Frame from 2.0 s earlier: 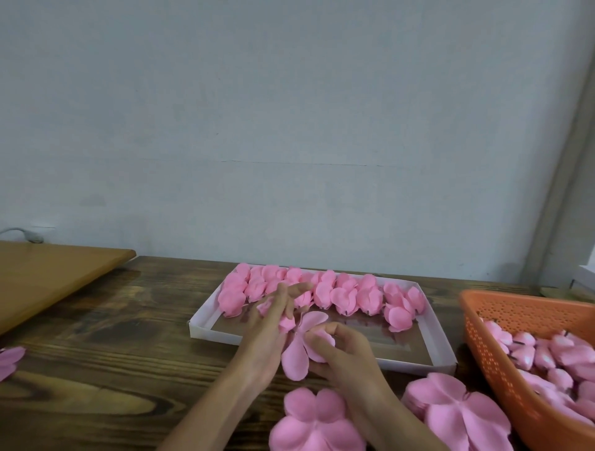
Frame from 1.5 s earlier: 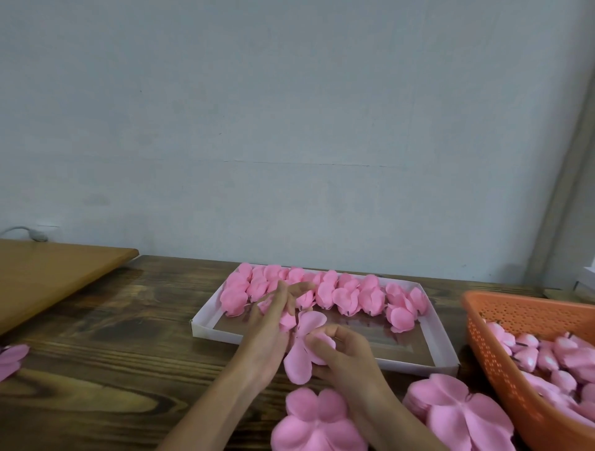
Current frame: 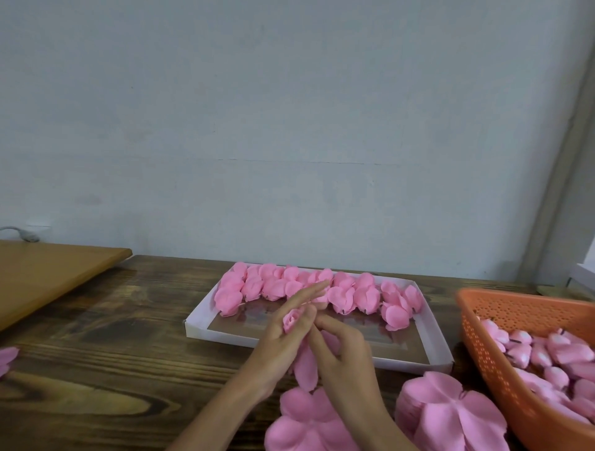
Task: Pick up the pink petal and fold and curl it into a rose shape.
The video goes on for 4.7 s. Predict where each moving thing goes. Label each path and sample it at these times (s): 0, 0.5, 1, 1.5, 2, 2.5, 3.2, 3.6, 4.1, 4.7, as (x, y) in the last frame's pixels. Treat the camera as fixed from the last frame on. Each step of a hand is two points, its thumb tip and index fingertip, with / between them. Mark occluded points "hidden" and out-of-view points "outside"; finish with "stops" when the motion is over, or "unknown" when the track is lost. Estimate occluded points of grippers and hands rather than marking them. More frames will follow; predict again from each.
pink foam rose: (301, 338) (304, 332) (304, 329) (305, 333) (327, 310) (319, 320) (308, 330) (296, 341) (288, 338) (275, 333)
left hand: (318, 298)/(325, 279) (277, 277)/(312, 285) (304, 305)/(296, 290) (303, 308)/(301, 306) (319, 310)/(320, 304) (303, 300)/(304, 300) (272, 279)/(295, 292) (277, 287)/(321, 310) (279, 290)/(306, 326) (264, 291)/(286, 315)
right hand: (307, 321)/(289, 321) (295, 329)/(291, 310) (298, 331)/(299, 315) (300, 335)/(301, 316) (324, 314)/(331, 294) (313, 326)/(315, 308) (308, 334)/(311, 323) (292, 350)/(294, 334) (288, 338)/(308, 335) (295, 360)/(286, 359)

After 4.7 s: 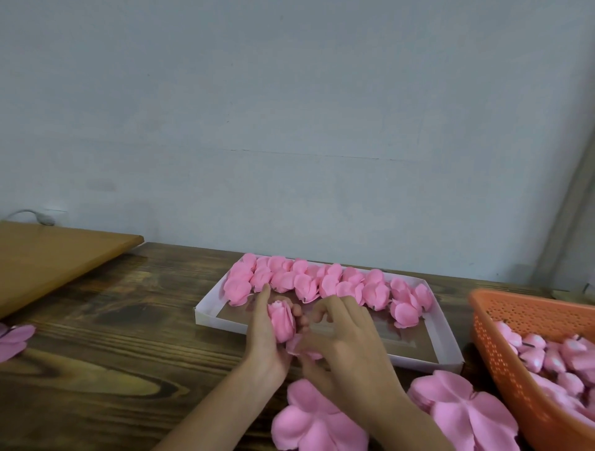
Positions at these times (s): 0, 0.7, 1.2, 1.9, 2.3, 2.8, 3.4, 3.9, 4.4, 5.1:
pink foam rose: (284, 325) (294, 318) (306, 320) (287, 323) (285, 322) (288, 319) (292, 319) (287, 319) (303, 321) (313, 330)
left hand: (274, 282)/(295, 307) (275, 279)/(303, 303) (304, 285)/(316, 320) (280, 276)/(297, 310) (263, 276)/(300, 300) (265, 275)/(301, 301) (268, 275)/(303, 303) (268, 274)/(297, 309) (309, 283)/(321, 312) (337, 361)/(334, 301)
right hand: (304, 352)/(294, 351) (295, 340)/(299, 346) (307, 333)/(306, 334) (298, 328)/(315, 312) (292, 346)/(309, 329) (291, 338)/(309, 327) (293, 330)/(309, 335) (302, 348)/(298, 332) (301, 339)/(317, 334) (320, 343)/(314, 308)

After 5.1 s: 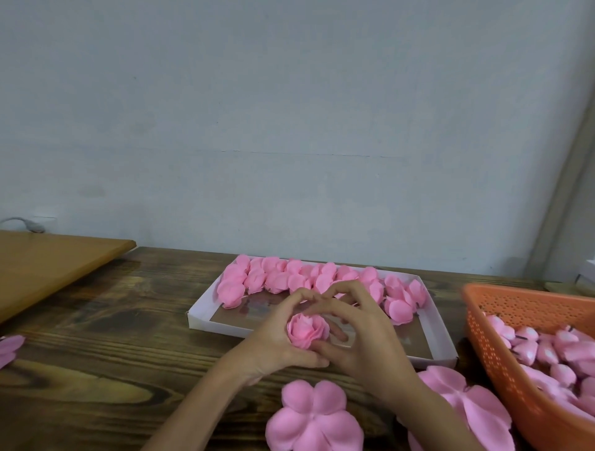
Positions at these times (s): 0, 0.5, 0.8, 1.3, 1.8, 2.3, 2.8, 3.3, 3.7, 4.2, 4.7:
pink foam rose: (306, 330) (306, 331) (303, 327) (286, 325) (292, 323) (292, 316) (295, 313) (288, 313) stops
left hand: (331, 360)/(327, 301) (334, 353)/(337, 323) (326, 342)/(321, 329) (314, 307)/(296, 309) (319, 295)/(319, 297) (329, 313)/(327, 316) (326, 306)/(334, 308) (329, 309)/(320, 318) (332, 313)/(317, 324) (315, 318)/(296, 322) (311, 323)/(303, 321)
right hand: (313, 343)/(306, 308) (317, 337)/(304, 318) (314, 330)/(302, 315) (294, 333)/(304, 310) (292, 340)/(293, 313) (298, 317)/(285, 310) (302, 313)/(289, 314) (294, 312)/(280, 313) (299, 311)/(286, 340) (300, 331)/(291, 307) (299, 337)/(291, 315)

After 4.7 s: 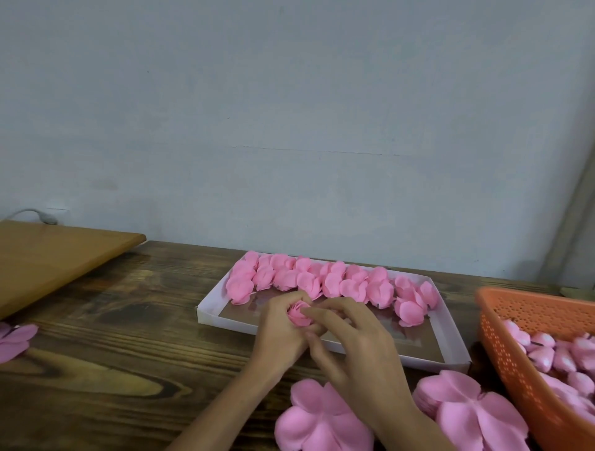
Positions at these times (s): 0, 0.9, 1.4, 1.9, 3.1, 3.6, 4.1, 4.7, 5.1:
pink foam rose: (299, 313) (306, 316) (308, 320) (303, 311) (306, 314) (298, 313) (317, 318) (314, 324) (295, 307)
left hand: (321, 322)/(313, 320) (338, 294)/(331, 303) (338, 316)/(341, 324) (328, 291)/(343, 310) (335, 319)/(324, 322) (321, 288)/(316, 312) (357, 343)/(358, 322) (350, 333)/(348, 334) (325, 294)/(322, 302)
right hand: (310, 336)/(302, 313) (307, 335)/(307, 310) (313, 328)/(303, 322) (306, 331)/(299, 302) (329, 352)/(302, 311) (306, 333)/(316, 310) (313, 326)/(323, 306) (319, 319)/(314, 319) (301, 336)/(310, 317)

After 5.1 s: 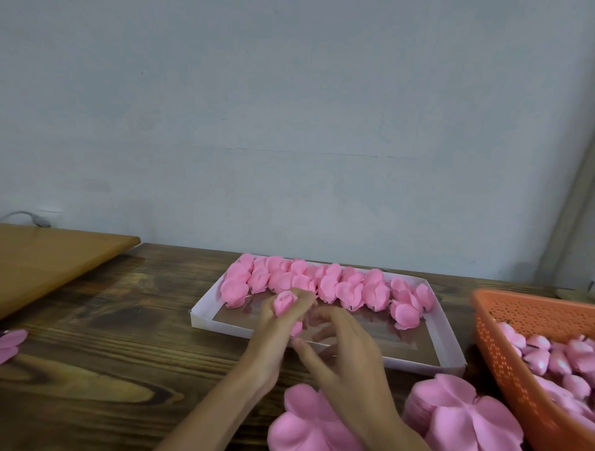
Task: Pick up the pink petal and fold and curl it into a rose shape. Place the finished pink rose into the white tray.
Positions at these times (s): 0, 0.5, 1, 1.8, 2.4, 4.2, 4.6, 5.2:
pink foam rose: (287, 312) (311, 318) (333, 305) (266, 286) (257, 293) stops
pink five-lobed petal: (313, 420) (313, 420) (313, 420) (313, 420) (313, 420) (296, 306) (291, 303) (292, 301)
small pink bud core: hidden hidden hidden hidden hidden (515, 262) (340, 230) (321, 293)
left hand: (319, 298)/(316, 305) (308, 289)/(329, 293) (327, 304)/(335, 297) (269, 284)/(259, 289) (323, 366)/(307, 356) (293, 305)/(279, 289) (290, 303)/(290, 294) (288, 291)/(286, 289)
right hand: (294, 340)/(303, 321) (303, 336)/(309, 315) (331, 321)/(325, 311) (323, 323)/(339, 297) (332, 322)/(344, 293) (503, 265)/(529, 286) (337, 230)/(323, 241) (311, 299)/(315, 288)

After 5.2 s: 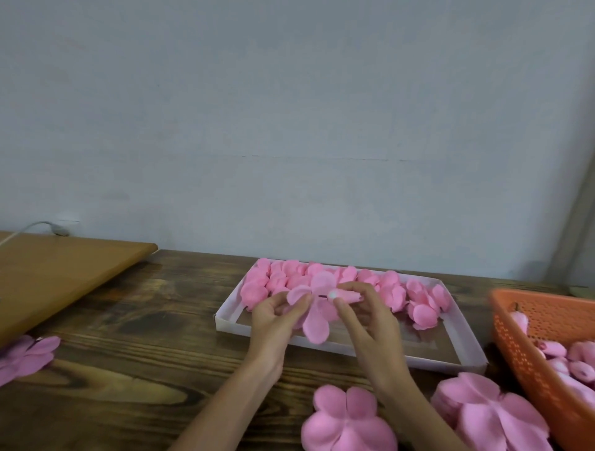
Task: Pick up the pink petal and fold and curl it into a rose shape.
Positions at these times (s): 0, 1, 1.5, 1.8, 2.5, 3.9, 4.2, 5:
pink five-lobed petal: (315, 304) (318, 314) (315, 316) (323, 320) (327, 325) (329, 329) (327, 329) (332, 319)
small pink bud core: (345, 296) (340, 305) (336, 300) (338, 301) (338, 304) (333, 305) (331, 304) (340, 293)
left hand: (311, 295)/(308, 293) (323, 304)/(320, 298) (326, 302)/(324, 289) (331, 304)/(326, 292) (330, 305)/(327, 297) (341, 316)/(341, 297) (336, 308)/(337, 298) (325, 310)/(322, 287)
right hand: (335, 302)/(339, 291) (329, 310)/(332, 302) (328, 307)/(329, 304) (329, 310)/(344, 300) (328, 313)/(327, 302) (324, 315)/(349, 315) (322, 315)/(342, 312) (334, 309)/(344, 281)

